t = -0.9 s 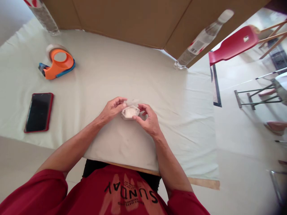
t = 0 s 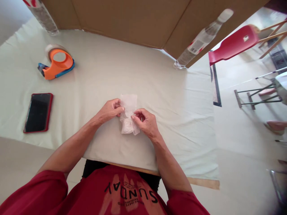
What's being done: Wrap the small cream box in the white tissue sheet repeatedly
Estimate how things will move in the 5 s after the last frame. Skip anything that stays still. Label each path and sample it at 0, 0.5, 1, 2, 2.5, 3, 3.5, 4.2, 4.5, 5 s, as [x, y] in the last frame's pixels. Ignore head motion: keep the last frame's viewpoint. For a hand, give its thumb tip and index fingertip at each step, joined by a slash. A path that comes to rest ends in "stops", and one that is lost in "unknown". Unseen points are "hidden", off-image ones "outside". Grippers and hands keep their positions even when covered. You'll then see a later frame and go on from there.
small cream box: [128, 125] [129, 124] [129, 119] [130, 113] [130, 114] [130, 114] [172, 114] [171, 114] [172, 114] [137, 114]
white tissue sheet: [129, 113] [133, 113] [136, 109] [129, 103] [129, 104] [130, 111] [130, 113] [129, 117] stops
left hand: [126, 109]/[125, 108] [127, 108]/[129, 104] [128, 110]/[123, 109] [113, 99]/[112, 97] [115, 99]/[125, 101] [128, 123]/[132, 101] [130, 126]/[132, 103] [128, 127]/[131, 104] [126, 125]/[128, 102] [127, 126]/[131, 102]
right hand: [132, 116]/[134, 115] [138, 111]/[136, 114] [144, 108]/[142, 108] [146, 109]/[144, 105] [133, 128]/[129, 126] [133, 123]/[134, 111] [170, 117]/[176, 109] [138, 114]/[140, 105] [168, 116]/[176, 107] [138, 121]/[139, 105]

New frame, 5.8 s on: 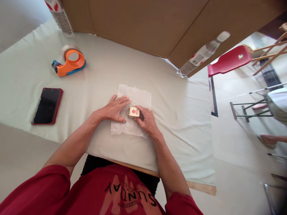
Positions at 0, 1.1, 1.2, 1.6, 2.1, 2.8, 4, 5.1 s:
small cream box: [134, 112] [135, 111] [134, 112] [133, 119] [131, 118] hidden hidden [135, 124]
white tissue sheet: [132, 110] [134, 100] [134, 101] [137, 106] [137, 106] [137, 107] [140, 107] [140, 114]
left hand: [126, 122]/[132, 102] [132, 111]/[129, 110] [133, 111]/[129, 112] [131, 115]/[129, 116] [131, 115]/[129, 116] [122, 110]/[119, 104] [130, 113]/[127, 110] [132, 122]/[133, 120]
right hand: [135, 117]/[135, 106] [139, 110]/[140, 112] [139, 110]/[139, 111] [138, 117]/[139, 119] [134, 123]/[131, 119] [129, 122]/[129, 117] [129, 122]/[130, 118] [148, 129]/[153, 119]

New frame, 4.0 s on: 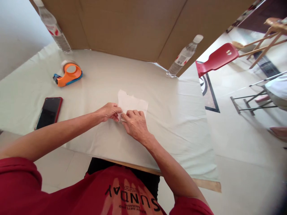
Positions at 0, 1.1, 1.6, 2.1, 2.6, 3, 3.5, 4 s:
white tissue sheet: [132, 106] [133, 114] [133, 112] [133, 112] [130, 110] [128, 109] [128, 111] [129, 111]
left hand: [123, 113]/[120, 111] [126, 121]/[127, 119] [127, 120]/[128, 118] [127, 121]/[127, 121] [127, 122]/[130, 118] [126, 121]/[125, 118] [126, 120]/[128, 118] [126, 120]/[131, 119]
right hand: [124, 121]/[124, 118] [141, 126]/[146, 117] [138, 122]/[144, 111] [134, 117]/[141, 107] [132, 124]/[139, 107] [129, 124]/[131, 106] [135, 119]/[133, 106] [133, 107]/[137, 101]

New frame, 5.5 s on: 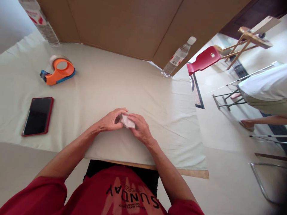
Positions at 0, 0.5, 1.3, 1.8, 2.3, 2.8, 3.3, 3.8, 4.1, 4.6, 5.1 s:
small cream box: [127, 122] [126, 119] [126, 118] [126, 118] [126, 120] [126, 121] [126, 119] [127, 116] [127, 116] [132, 112] [132, 112]
white tissue sheet: [127, 121] [126, 116] [126, 117] [126, 117] [126, 118] [126, 120] [126, 119] [125, 117] [124, 117] [130, 112] [131, 112]
smartphone in red case: [38, 116] [38, 116] [38, 116] [38, 116] [38, 116] [38, 116] [38, 116] [38, 116] [40, 114] [41, 110] [43, 109]
left hand: [122, 124]/[127, 116] [127, 119]/[127, 108] [129, 121]/[126, 115] [128, 120]/[125, 115] [128, 119]/[127, 116] [126, 117]/[127, 117] [124, 114]/[126, 116] [94, 111]/[89, 101] [49, 114]/[19, 107] [53, 108]/[28, 99] [56, 108]/[30, 99]
right hand: [130, 125]/[126, 117] [129, 111]/[128, 115] [128, 120]/[129, 112] [127, 120]/[128, 116] [128, 118]/[129, 106] [127, 114]/[126, 117] [126, 123]/[124, 114] [126, 120]/[126, 114] [126, 120]/[126, 113] [132, 116]/[133, 110] [132, 116]/[134, 109]

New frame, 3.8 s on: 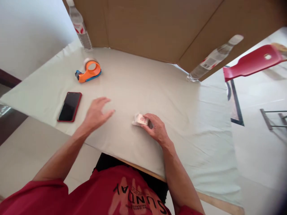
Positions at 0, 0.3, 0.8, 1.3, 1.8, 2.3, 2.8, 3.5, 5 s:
small cream box: [142, 119] [142, 119] [149, 116] stops
white tissue sheet: [140, 120] [140, 120] [146, 116] stops
smartphone in red case: [70, 107] [71, 106] [72, 103] [73, 103] [74, 103] [76, 105] [74, 105] [73, 104] [72, 107]
left hand: [112, 110]/[109, 100] [77, 107]/[58, 99] [80, 103]/[64, 93] [82, 103]/[66, 94] [82, 106]/[64, 93] [84, 110]/[70, 94] [82, 109]/[67, 94] [80, 108]/[61, 94] [80, 105]/[62, 93]
right hand: [141, 123]/[142, 117] [141, 123]/[142, 116] [147, 120]/[149, 114] stops

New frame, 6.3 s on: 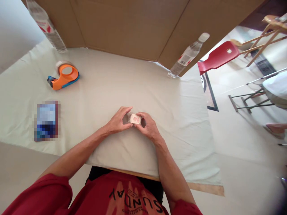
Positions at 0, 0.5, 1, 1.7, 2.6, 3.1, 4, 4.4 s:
small cream box: [135, 119] [134, 120] [134, 122] [130, 123] [131, 123] [131, 122] [131, 119] [130, 119]
white tissue sheet: [134, 119] [133, 120] [133, 121] [132, 112] [133, 114] [135, 112] [131, 109] [131, 112]
left hand: [131, 124]/[133, 108] [132, 125]/[134, 115] [130, 127]/[134, 117] [131, 121]/[127, 101] [125, 113]/[130, 108] [126, 116]/[125, 117] [113, 106]/[112, 98] [120, 112]/[123, 103]
right hand: [135, 124]/[136, 115] [134, 124]/[135, 115] [136, 117]/[134, 118] [137, 93]/[137, 96] [143, 109]/[140, 113] [145, 109]/[143, 113] [147, 109]/[146, 106] [141, 116]/[137, 117]

